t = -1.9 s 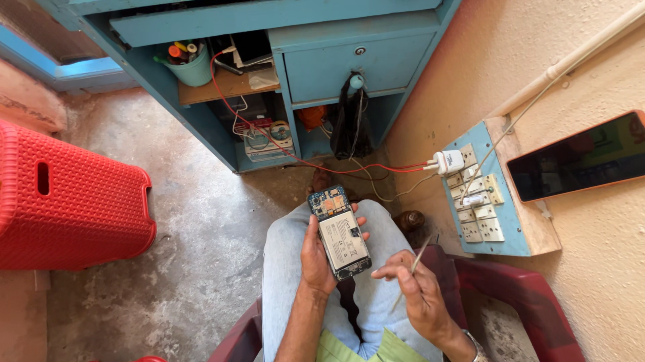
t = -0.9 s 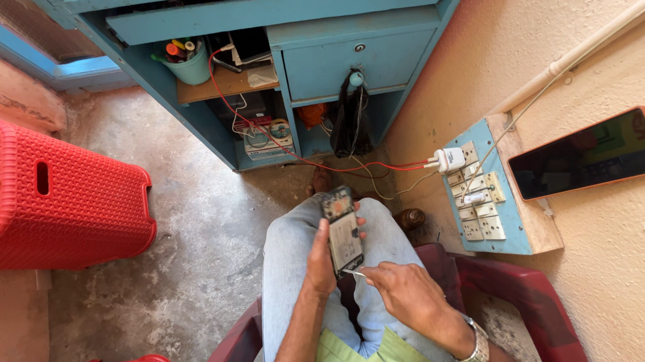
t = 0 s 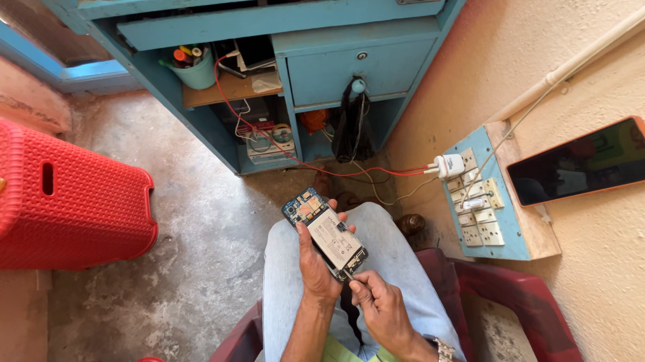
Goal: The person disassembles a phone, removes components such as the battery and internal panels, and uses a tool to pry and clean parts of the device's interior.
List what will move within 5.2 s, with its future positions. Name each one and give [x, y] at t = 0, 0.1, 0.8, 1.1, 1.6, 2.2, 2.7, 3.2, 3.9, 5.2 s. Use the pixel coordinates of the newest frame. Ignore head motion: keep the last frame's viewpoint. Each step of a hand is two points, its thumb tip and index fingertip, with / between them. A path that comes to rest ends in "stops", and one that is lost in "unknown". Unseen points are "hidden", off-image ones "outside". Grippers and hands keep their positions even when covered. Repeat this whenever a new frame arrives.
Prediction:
phone chassis with metal frame: [324, 234] [323, 236] [327, 230] [330, 227] [328, 227] [321, 222] [324, 225] [327, 226] [327, 228] [337, 211]
flat white phone battery: [334, 238] [332, 240] [367, 221] [373, 219] outside outside outside stops
thin metal pry tool: [361, 287] [360, 287] [407, 229] [400, 242] outside outside [369, 199] [371, 204] [361, 212] [365, 244]
left hand: [296, 225]/[324, 202] [295, 227]/[320, 204] [290, 217]/[329, 203] [291, 210]/[339, 202] [294, 209]/[332, 194] [289, 205]/[327, 191] [293, 207]/[334, 197] [297, 209]/[336, 201] [297, 208]/[334, 203] [301, 208]/[316, 198]
right hand: [353, 284]/[354, 287] [351, 286]/[354, 290] [389, 232]/[383, 230] [396, 225]/[389, 231] outside outside [353, 204]/[339, 194] [355, 211]/[339, 200] [343, 215]/[335, 205] [356, 246]/[356, 232]

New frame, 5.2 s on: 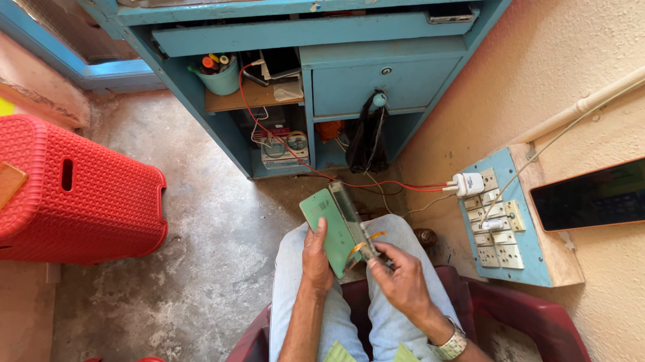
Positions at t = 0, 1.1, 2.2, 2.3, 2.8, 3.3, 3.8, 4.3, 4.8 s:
phone chassis with metal frame: [355, 223] [407, 209] [420, 201] [418, 199] [408, 202] [407, 203] [398, 194] [372, 209] [368, 228]
green-backed display panel with orange ribbon cable: [330, 230] [341, 238] [327, 138] [311, 99] outside outside outside stops
thin metal pry tool: [381, 258] [438, 262] [448, 248] [447, 245] [438, 237] [438, 232] [431, 239] [421, 219] outside
left hand: [320, 219]/[333, 208] [336, 232]/[345, 202] [312, 128]/[314, 115] [292, 92]/[295, 78] outside outside [318, 56]/[305, 37] [354, 174]/[354, 169] [352, 201]/[352, 196]
right hand: [372, 260]/[372, 245] [431, 245]/[418, 242] [445, 238]/[431, 240] [443, 235]/[431, 237] [433, 237]/[418, 229] [432, 235]/[418, 227] [429, 229]/[411, 226] [420, 222]/[405, 211] outside

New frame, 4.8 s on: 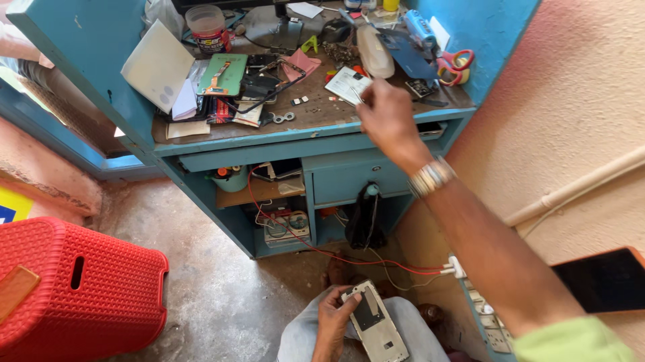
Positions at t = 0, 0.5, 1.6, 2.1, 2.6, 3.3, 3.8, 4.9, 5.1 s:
phone chassis with metal frame: [375, 324] [374, 320] [371, 319] [371, 319] [372, 318] [375, 322] [392, 340] [387, 354] [393, 358]
thin metal pry tool: [363, 100] [323, 86] [332, 100] stops
orange utility knife: [375, 101] [375, 101] [375, 101] [375, 101] [376, 97] [395, 52] [434, 335] [437, 341] [439, 350]
left hand: [357, 295]/[357, 289] [357, 293]/[357, 287] [354, 291]/[354, 286] [355, 291]/[355, 287] [356, 291]/[355, 286] [359, 294]/[358, 288] [375, 307]/[374, 298] [370, 321]/[369, 314] [375, 324]/[374, 318]
right hand: [360, 105]/[364, 103] [329, 82]/[328, 82] [418, 103]/[416, 99] [368, 107]/[389, 104] [369, 110]/[391, 106] [407, 43]/[415, 46] [427, 298]/[418, 284] [429, 320]/[399, 311] [418, 334]/[405, 320]

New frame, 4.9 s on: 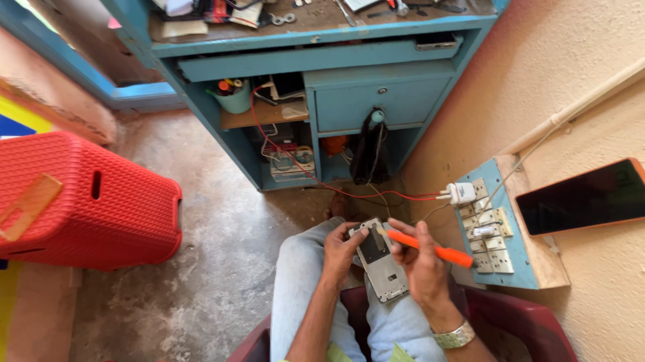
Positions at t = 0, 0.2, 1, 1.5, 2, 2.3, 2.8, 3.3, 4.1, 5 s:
phone chassis with metal frame: [379, 260] [385, 262] [384, 262] [385, 258] [386, 251] [387, 250] [386, 249] [387, 251] [387, 255] [387, 264]
orange utility knife: [428, 248] [429, 258] [406, 254] [415, 249] [427, 195] [431, 207] [431, 229] [428, 236] [411, 248] [412, 256]
right hand: [423, 225]/[395, 219] [411, 241]/[399, 230] [386, 240]/[387, 227] [391, 234]/[392, 218] [403, 179]/[396, 162] [408, 193]/[401, 177] [409, 215]/[404, 202] [408, 222]/[403, 209] [394, 230]/[398, 217] [392, 236]/[395, 224]

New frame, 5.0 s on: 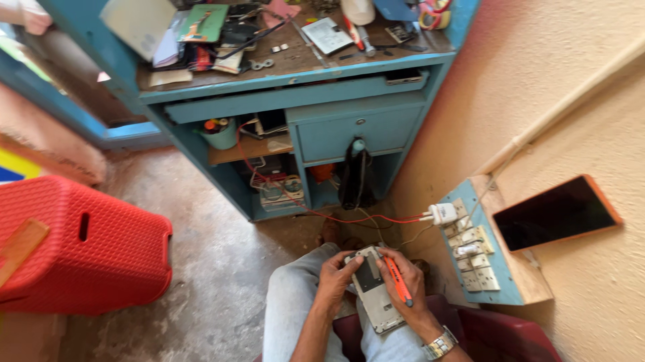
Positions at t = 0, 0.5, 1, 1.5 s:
phone chassis with metal frame: [375, 290] [384, 279] [377, 269] [370, 260]
orange utility knife: [397, 280] [408, 272] [402, 269] [391, 252]
left hand: [359, 258]/[361, 254] [279, 167]/[280, 162] [273, 108]/[291, 92] [264, 151]/[272, 127]
right hand: [378, 261]/[380, 249] [389, 256]/[392, 245] [387, 256]/[390, 248] [376, 238]/[378, 229]

